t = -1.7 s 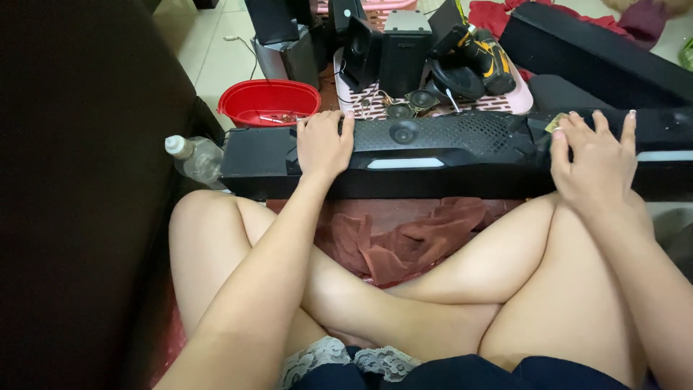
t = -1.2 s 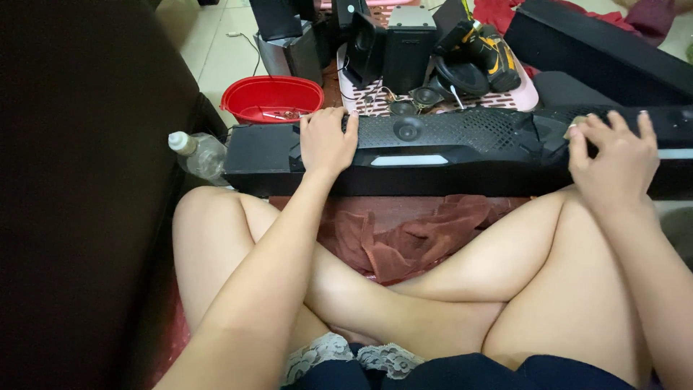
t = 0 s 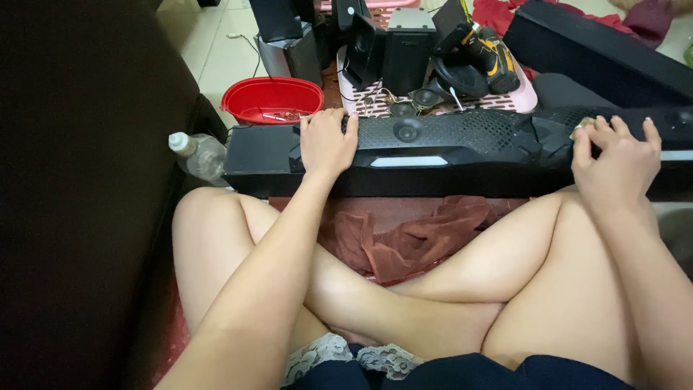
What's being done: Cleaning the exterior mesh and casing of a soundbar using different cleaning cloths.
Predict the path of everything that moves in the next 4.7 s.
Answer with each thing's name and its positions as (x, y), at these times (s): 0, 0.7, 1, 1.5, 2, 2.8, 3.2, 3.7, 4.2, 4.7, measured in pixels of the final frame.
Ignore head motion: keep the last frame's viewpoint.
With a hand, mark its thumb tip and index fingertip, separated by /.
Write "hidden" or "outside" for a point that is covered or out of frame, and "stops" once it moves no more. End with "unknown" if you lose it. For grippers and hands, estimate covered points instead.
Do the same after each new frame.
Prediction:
small yellowish cleaning cloth: (581, 127) (588, 118) (585, 122) (581, 124) (604, 133) (582, 135) (607, 140) (636, 135) (640, 126) (639, 115)
right hand: (587, 132)/(590, 131) (595, 122)/(593, 118) (592, 127)/(593, 122) (590, 123)/(595, 117) (619, 123)/(629, 129) (594, 130)/(617, 166) (625, 129)/(630, 166) (661, 128)/(656, 147) (659, 115)/(650, 122) (663, 108)/(666, 124)

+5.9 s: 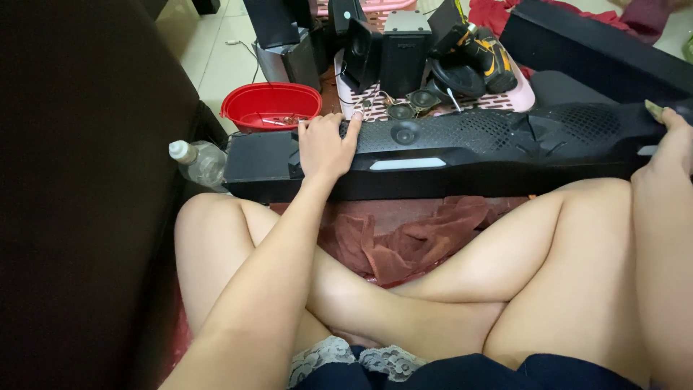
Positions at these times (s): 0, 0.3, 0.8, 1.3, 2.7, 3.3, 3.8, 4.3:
small yellowish cleaning cloth: (654, 110) (633, 110) (630, 107) (637, 116) (658, 105) (659, 111) (653, 103) (658, 105)
right hand: (671, 112)/(664, 117) (655, 104)/(669, 127) (653, 100)/(669, 125) (660, 115)/(666, 130) (677, 109)/(670, 119) (674, 109)/(673, 115) (668, 95)/(672, 117) (679, 102)/(675, 132)

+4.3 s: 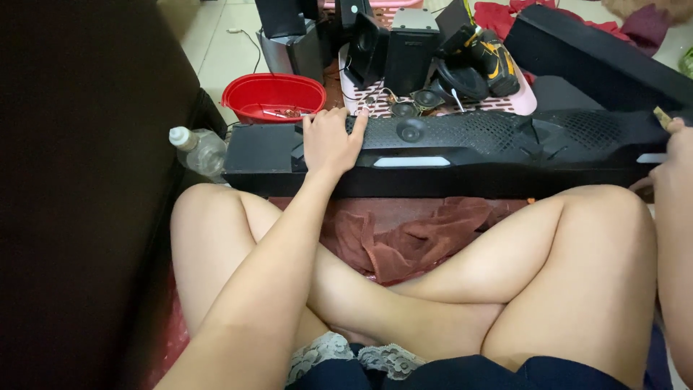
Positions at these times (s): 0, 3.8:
right hand: (684, 115)/(678, 145) (691, 111)/(681, 129)

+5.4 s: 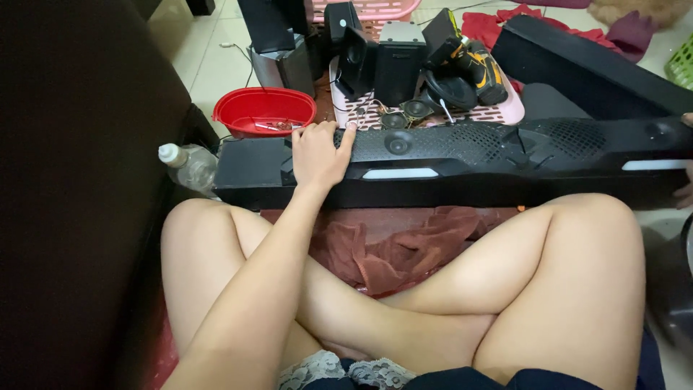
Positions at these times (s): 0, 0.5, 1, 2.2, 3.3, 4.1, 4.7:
small yellowish cleaning cloth: hidden hidden hidden outside outside (658, 127) outside

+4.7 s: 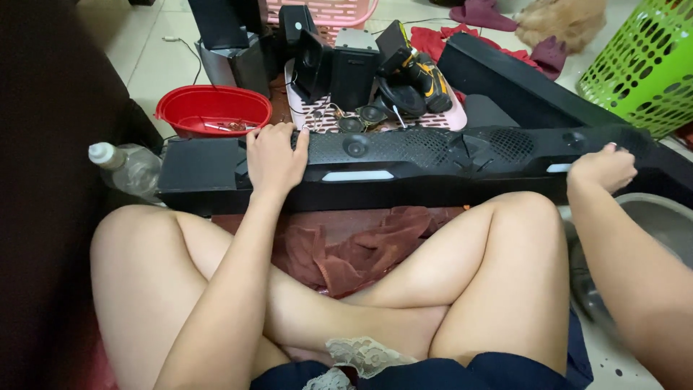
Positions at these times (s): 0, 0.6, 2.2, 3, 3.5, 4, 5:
small yellowish cleaning cloth: (615, 147) (621, 158) (609, 142) (611, 137) hidden hidden (535, 137)
right hand: (613, 147)/(608, 154) (627, 155)/(613, 169) (617, 143)/(609, 186) (615, 128)/(618, 156) (608, 139)/(611, 136) (614, 136)/(627, 133) (492, 143)/(496, 135)

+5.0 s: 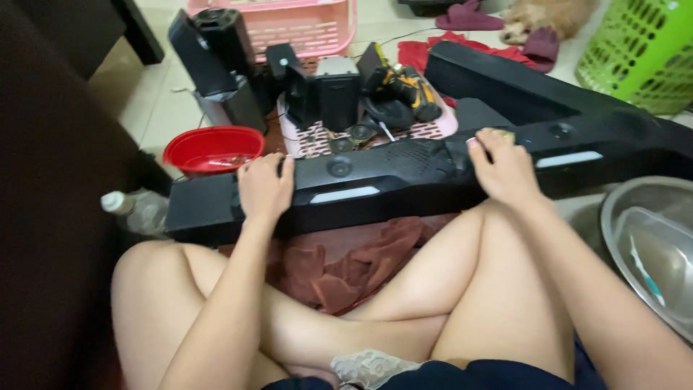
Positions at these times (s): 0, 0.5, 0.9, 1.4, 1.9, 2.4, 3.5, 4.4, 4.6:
small yellowish cleaning cloth: (506, 135) (459, 165) (440, 160) (365, 152) hidden hidden hidden (285, 181) hidden
left hand: (290, 159)/(285, 158) (297, 161)/(291, 161) (288, 161)/(280, 160) (291, 160)/(287, 160) (289, 161)/(284, 160) (285, 162)/(281, 162) (282, 163)/(277, 163) stops
right hand: (469, 146)/(474, 137) (405, 163)/(408, 146) (442, 169)/(445, 154) (366, 168)/(361, 160) (348, 155)/(351, 155) (337, 159)/(349, 165) (331, 168)/(341, 173) (303, 179)/(311, 182) (310, 167)/(317, 171)

